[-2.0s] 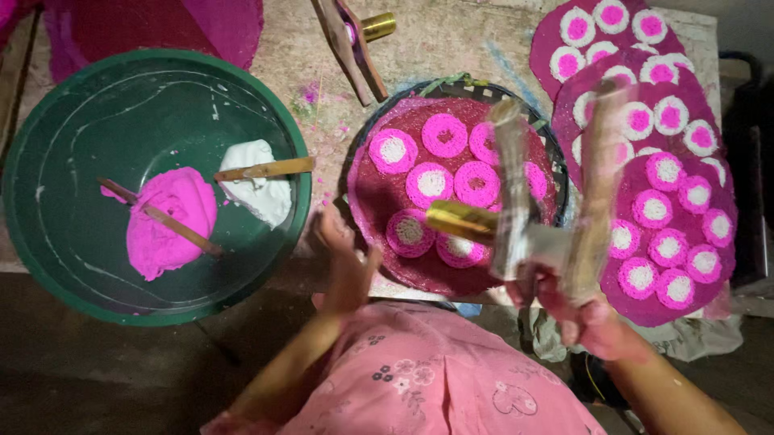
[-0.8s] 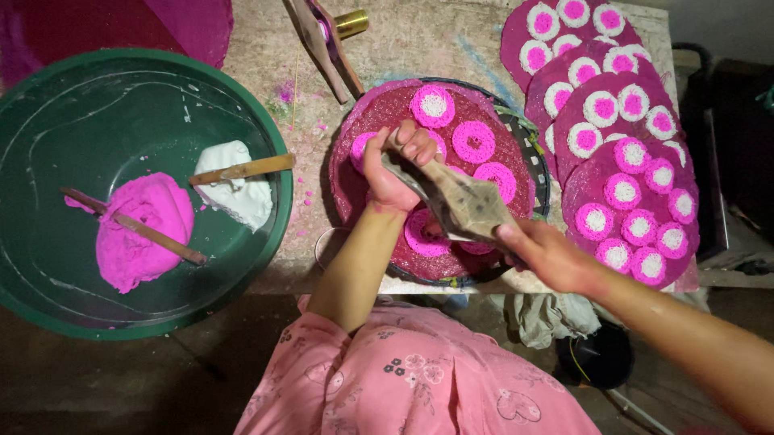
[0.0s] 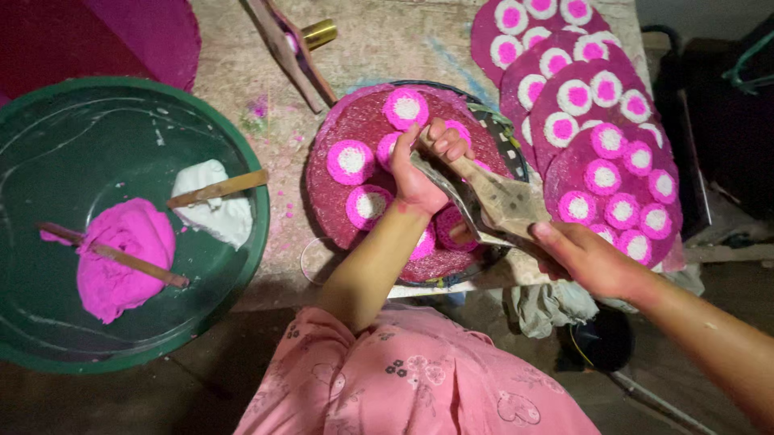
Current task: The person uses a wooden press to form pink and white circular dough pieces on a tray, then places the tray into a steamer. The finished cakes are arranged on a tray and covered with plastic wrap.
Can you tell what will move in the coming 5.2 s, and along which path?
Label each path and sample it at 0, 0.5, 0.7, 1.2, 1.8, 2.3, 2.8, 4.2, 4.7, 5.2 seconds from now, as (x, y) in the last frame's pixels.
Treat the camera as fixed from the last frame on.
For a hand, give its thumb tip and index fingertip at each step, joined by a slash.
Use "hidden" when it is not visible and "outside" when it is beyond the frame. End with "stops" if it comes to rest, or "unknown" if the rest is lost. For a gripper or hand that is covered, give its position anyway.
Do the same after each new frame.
wooden dough press with brass cylinder: (496, 203) (487, 198) (482, 177) (456, 167) (497, 159) (487, 157) (464, 122) (238, 110) (215, 96) (215, 96)
left hand: (415, 120)/(431, 138) (423, 126)/(432, 140) (408, 95)/(422, 107) (386, 87)/(396, 105) (436, 65)/(450, 84) (435, 65)/(449, 87) (410, 14)/(426, 38) (245, 292)/(256, 281) (252, 223)/(254, 214) (276, 221)/(273, 211)
right hand: (543, 226)/(543, 259) (526, 221)/(527, 236) (520, 198)/(516, 231) (491, 180)/(498, 206) (546, 168)/(550, 202) (532, 168)/(536, 188) (509, 123)/(510, 122) (241, 134)/(258, 112) (420, 281)/(419, 268) (640, 404)/(634, 394)

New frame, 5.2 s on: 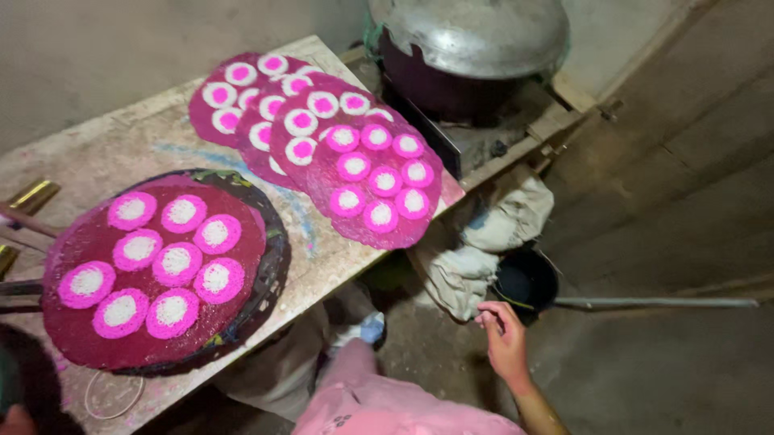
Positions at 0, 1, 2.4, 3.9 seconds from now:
metal steamer lid: (472, 27) (462, 18) (555, 11) (555, 11)
green rope handle: (369, 42) (369, 42) hidden (359, 22)
green rope handle: hidden hidden (511, 79) (557, 81)
left hand: (36, 375)/(29, 368) (223, 167)/(216, 155) (502, 163)/(491, 138) outside
right hand: (486, 314)/(480, 309) outside outside (574, 93)/(559, 100)

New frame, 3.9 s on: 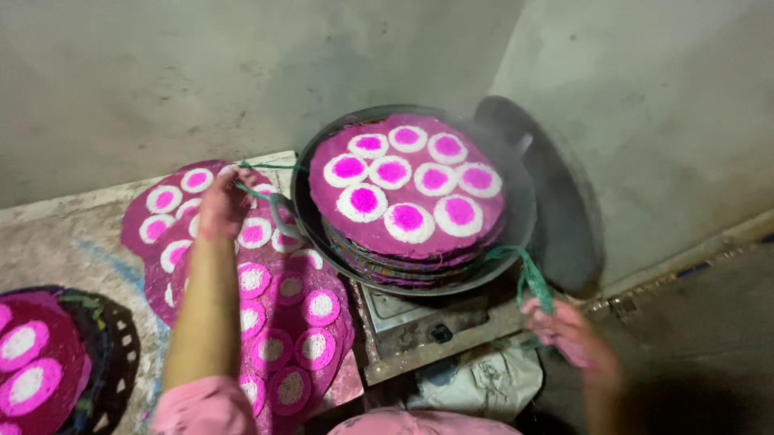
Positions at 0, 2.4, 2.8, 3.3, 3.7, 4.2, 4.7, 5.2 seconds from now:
stack of round steamer trays: (409, 211) outside outside hidden outside outside outside hidden
round pink mesh sheet with white-rimmed cakes: (408, 184) outside outside hidden outside outside outside hidden
green rope handle: (530, 278) outside outside outside outside outside outside hidden
right hand: (538, 310)/(522, 306) outside unknown

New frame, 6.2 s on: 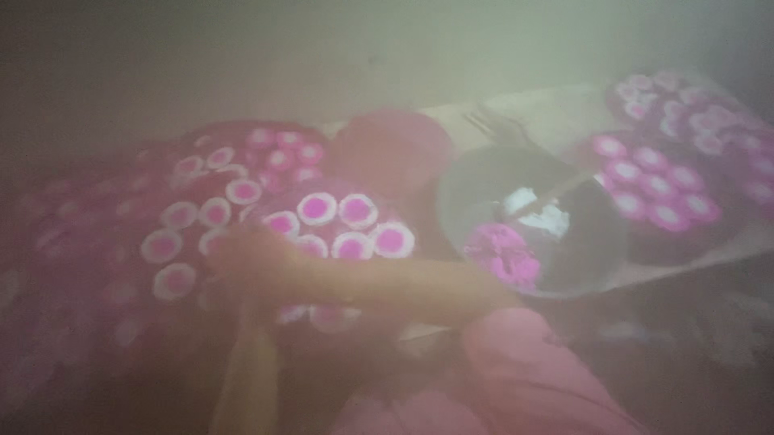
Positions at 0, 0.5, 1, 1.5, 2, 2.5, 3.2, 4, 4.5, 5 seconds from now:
stack of round steamer trays: (333, 260) (321, 271) (315, 275) (324, 275) (321, 269) (313, 263) (443, 303) (439, 292) (440, 298) (385, 261)
round pink mesh sheet with white-rimmed cakes: (333, 254) (322, 266) (314, 270) (322, 270) (319, 263) (313, 257) (441, 295) (436, 284) (437, 287) (401, 258)
green plastic basin of dough: (530, 221) (530, 221) (509, 201) (497, 157) (491, 151) stops
green rope handle: hidden hidden hidden hidden hidden hidden hidden (332, 193) (376, 230) (356, 269)
green rope handle: hidden hidden hidden (340, 303) (382, 289) (436, 271) (588, 298) (543, 262) (466, 261) (430, 241)
left hand: (265, 247)/(250, 238) (257, 239)/(240, 229) (240, 258)/(219, 245) (242, 262)/(217, 246) (268, 260)/(233, 227) (196, 227)/(196, 224) (333, 223)/(338, 220) (331, 182)/(339, 185) (376, 255)/(378, 245) (165, 412)/(162, 396)
right hand: (228, 288)/(216, 262) (571, 269)/(584, 248) (539, 255)/(536, 245) (527, 209)/(523, 201) (301, 243)/(284, 239) (460, 149)/(457, 106) (617, 208)/(621, 191) (578, 209)/(582, 196) (455, 228)/(455, 208) (379, 321)/(373, 295)

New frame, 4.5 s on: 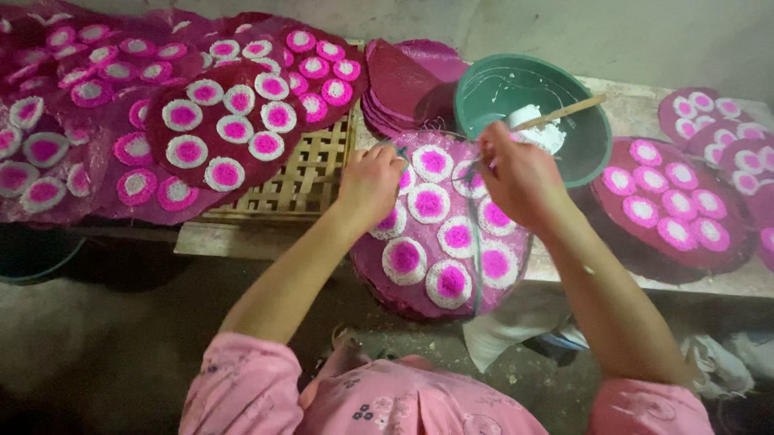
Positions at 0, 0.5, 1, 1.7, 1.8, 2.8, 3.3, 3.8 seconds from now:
stack of round steamer trays: (441, 236) (441, 218) stops
round pink mesh sheet with white-rimmed cakes: (441, 226) (444, 210) stops
woven bamboo rack with sheets of cakes: (139, 121) (139, 121) (154, 127) (140, 121) (135, 121) (87, 113) (90, 104) (75, 90)
green rope handle: (399, 157) (371, 185) stops
green rope handle: (474, 217) (446, 191) stops
left hand: (394, 176)/(398, 169) (163, 263)/(162, 251) outside outside outside unknown
right hand: (479, 165)/(486, 145) (380, 235)/(382, 210) (307, 145)/(342, 127) (358, 133)/(373, 137) (357, 134)/(370, 136) (348, 144)/(359, 136) (339, 156)/(354, 155) (318, 121)/(332, 121)

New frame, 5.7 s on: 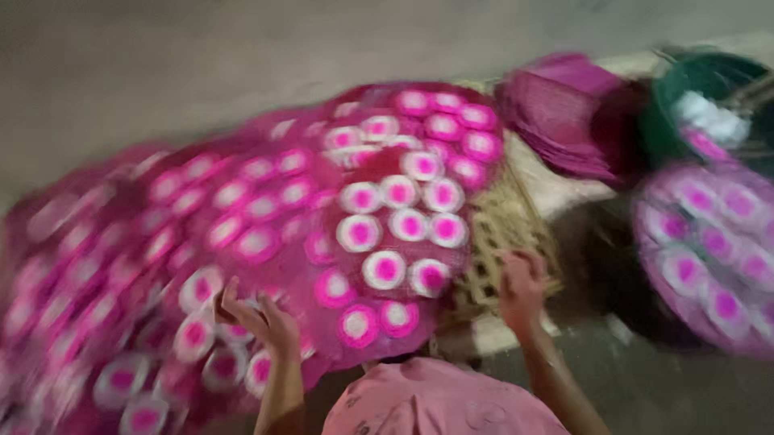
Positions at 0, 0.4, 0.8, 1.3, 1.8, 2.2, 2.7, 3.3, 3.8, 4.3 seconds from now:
stack of round steamer trays: (708, 260) (708, 260) (708, 260) (726, 265) (722, 248) (713, 250) stops
round pink mesh sheet with white-rimmed cakes: (714, 254) (714, 254) (714, 254) (705, 260) (672, 241) (637, 243) (642, 242) (688, 234) (543, 214) (460, 242)
green rope handle: (669, 263) (669, 263) (692, 244) (659, 198) (641, 165) (588, 203) (528, 246) (528, 246) hidden hidden
green rope handle: (674, 231) (674, 231) (657, 239) (770, 300) outside outside hidden hidden hidden hidden
left hand: (260, 285)/(237, 277) (477, 272)/(479, 250) (659, 269)/(654, 245) (629, 189)/(633, 190) (613, 156)/(607, 159) (463, 218)/(441, 192) (586, 262)/(573, 237) (610, 213)/(601, 208) (449, 194)/(441, 190) (533, 247)/(524, 231)
right hand: (505, 266)/(505, 253) outside (705, 280)/(714, 266) outside outside outside (744, 223)/(745, 217) (768, 205)/outside (632, 162)/(634, 157) (755, 243)/(761, 231)

